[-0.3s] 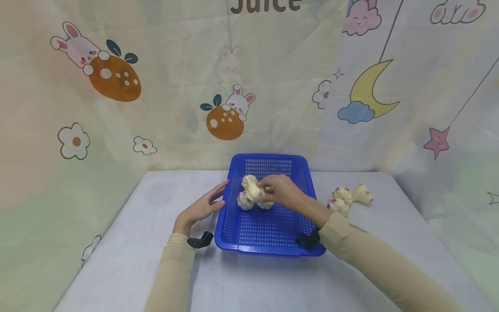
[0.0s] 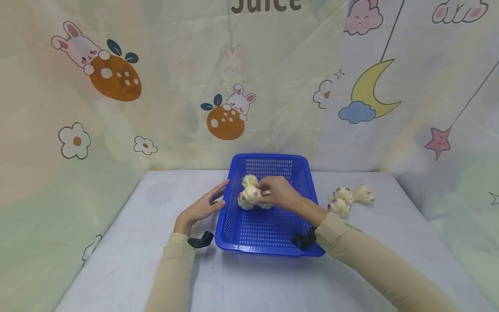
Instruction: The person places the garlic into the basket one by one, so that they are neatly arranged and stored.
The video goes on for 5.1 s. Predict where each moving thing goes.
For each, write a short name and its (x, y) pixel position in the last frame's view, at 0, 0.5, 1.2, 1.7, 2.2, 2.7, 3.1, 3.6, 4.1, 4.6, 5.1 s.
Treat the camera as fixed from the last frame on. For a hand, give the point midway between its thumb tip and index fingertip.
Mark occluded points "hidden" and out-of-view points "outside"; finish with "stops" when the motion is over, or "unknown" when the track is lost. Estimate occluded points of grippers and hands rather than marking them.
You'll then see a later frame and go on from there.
white garlic bulb with purple marks: (252, 195) (246, 205) (248, 219) (249, 221) (249, 220) (247, 218) stops
right hand: (257, 196) (252, 207) (253, 219) (255, 222) (255, 222) (253, 220) (252, 219) (250, 216) (253, 182) stops

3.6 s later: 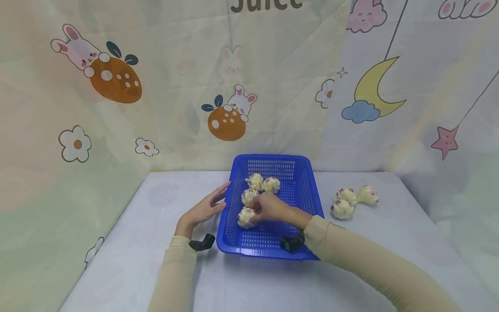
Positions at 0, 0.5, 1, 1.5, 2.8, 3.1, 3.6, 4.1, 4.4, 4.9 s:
right hand: (252, 218) (255, 184) (253, 179) stops

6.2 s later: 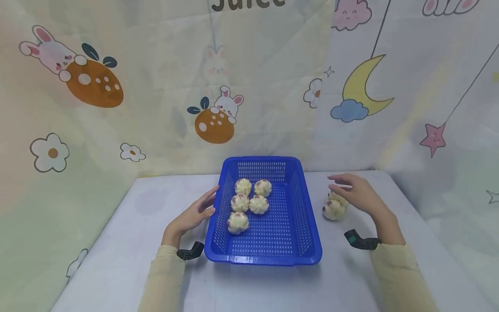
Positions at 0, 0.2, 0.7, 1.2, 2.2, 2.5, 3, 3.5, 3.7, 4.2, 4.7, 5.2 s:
white garlic bulb with purple marks: (334, 210) (334, 210) (334, 210) (333, 209) (331, 210) (328, 210) (327, 210) (326, 210) (324, 210) (324, 206) (323, 196) (322, 192)
right hand: (333, 184) (337, 189) (340, 202) (339, 204) (335, 208) (333, 208) (331, 208) (330, 210) (329, 211) (329, 207) (329, 199) (328, 195)

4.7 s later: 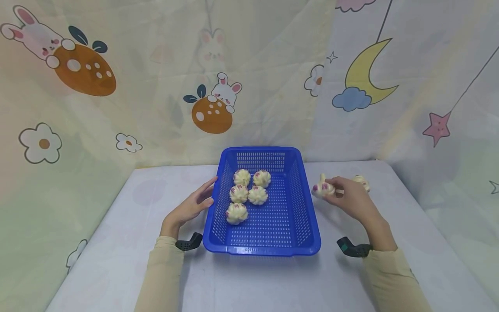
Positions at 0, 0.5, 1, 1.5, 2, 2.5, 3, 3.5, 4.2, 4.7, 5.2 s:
white garlic bulb with purple marks: (323, 188) (322, 183) (316, 181) (297, 187) (277, 199) (269, 210) (262, 218) (260, 221) (259, 217) stops
right hand: (329, 191) (328, 186) (322, 182) (303, 190) (280, 200) (272, 213) (264, 220) (263, 222) (261, 218) (261, 215) (261, 213)

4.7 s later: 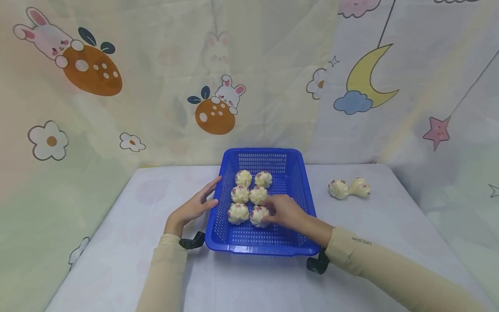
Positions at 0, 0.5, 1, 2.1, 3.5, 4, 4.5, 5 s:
right hand: (263, 216) (263, 214) (279, 195) (347, 185) (342, 188) (340, 189) stops

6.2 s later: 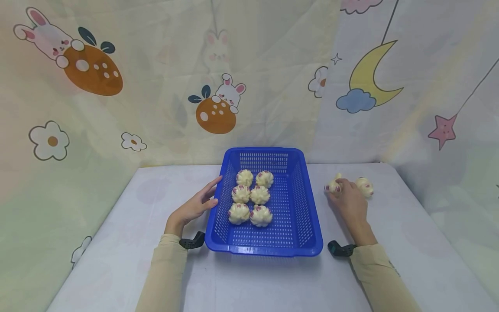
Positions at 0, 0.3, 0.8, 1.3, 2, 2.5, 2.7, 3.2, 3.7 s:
white garlic bulb with purple marks: (334, 186) (333, 184) (330, 183) (326, 179) (321, 175) (314, 176) (310, 177) (296, 185) (276, 201)
right hand: (337, 189) (337, 186) (335, 184) (332, 180) (327, 176) (321, 177) (318, 178) (302, 187) (281, 202)

